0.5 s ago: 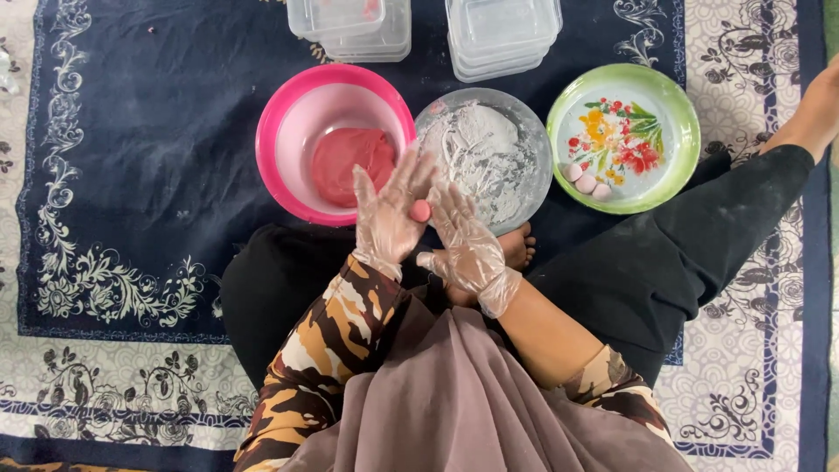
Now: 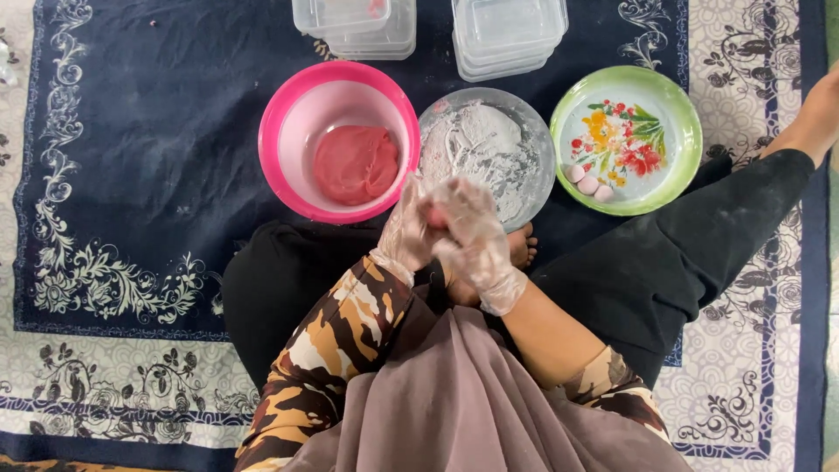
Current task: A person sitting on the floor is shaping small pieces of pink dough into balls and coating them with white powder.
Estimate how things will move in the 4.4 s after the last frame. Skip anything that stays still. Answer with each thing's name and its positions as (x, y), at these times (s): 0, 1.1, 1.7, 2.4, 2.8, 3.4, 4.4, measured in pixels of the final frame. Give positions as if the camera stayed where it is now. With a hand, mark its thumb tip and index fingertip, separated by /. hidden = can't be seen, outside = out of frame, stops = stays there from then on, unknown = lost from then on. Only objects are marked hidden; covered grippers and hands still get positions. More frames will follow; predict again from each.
small pink dough ball: (435, 216) (483, 110) (458, 143) (426, 185) (426, 163) hidden (486, 166)
left hand: (397, 171)/(447, 165) (397, 175)/(415, 171) (393, 164)/(403, 160) (380, 164)/(385, 156) (384, 166)/(389, 157) (385, 164)/(392, 157) (391, 169)/(398, 161)
right hand: (433, 255)/(432, 193) (495, 141)/(503, 119) (466, 149)/(460, 119) (449, 187)/(447, 186) (444, 182)/(449, 172) (457, 172)/(463, 145) (488, 149)/(482, 161)

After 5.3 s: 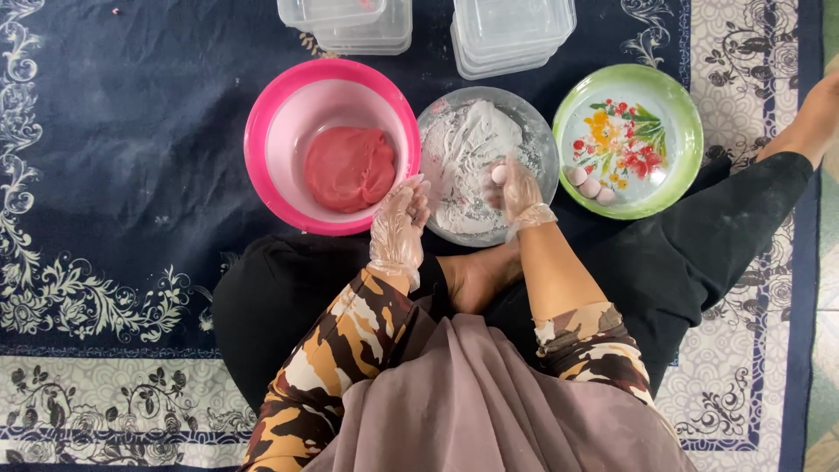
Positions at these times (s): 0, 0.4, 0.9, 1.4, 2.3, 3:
small pink dough ball: (499, 173) (491, 177) (496, 174) (478, 180) (472, 195) (642, 180)
left hand: (406, 189)/(414, 179) (405, 189)/(414, 178) (405, 189)/(414, 180) (406, 187)/(414, 178) (404, 188)/(411, 179) (426, 186)/(431, 181)
right hand: (497, 166)/(487, 168) (493, 167)/(490, 166) (502, 157)/(486, 168) (470, 176)/(477, 163) (470, 188)/(472, 189) (641, 183)/(642, 173)

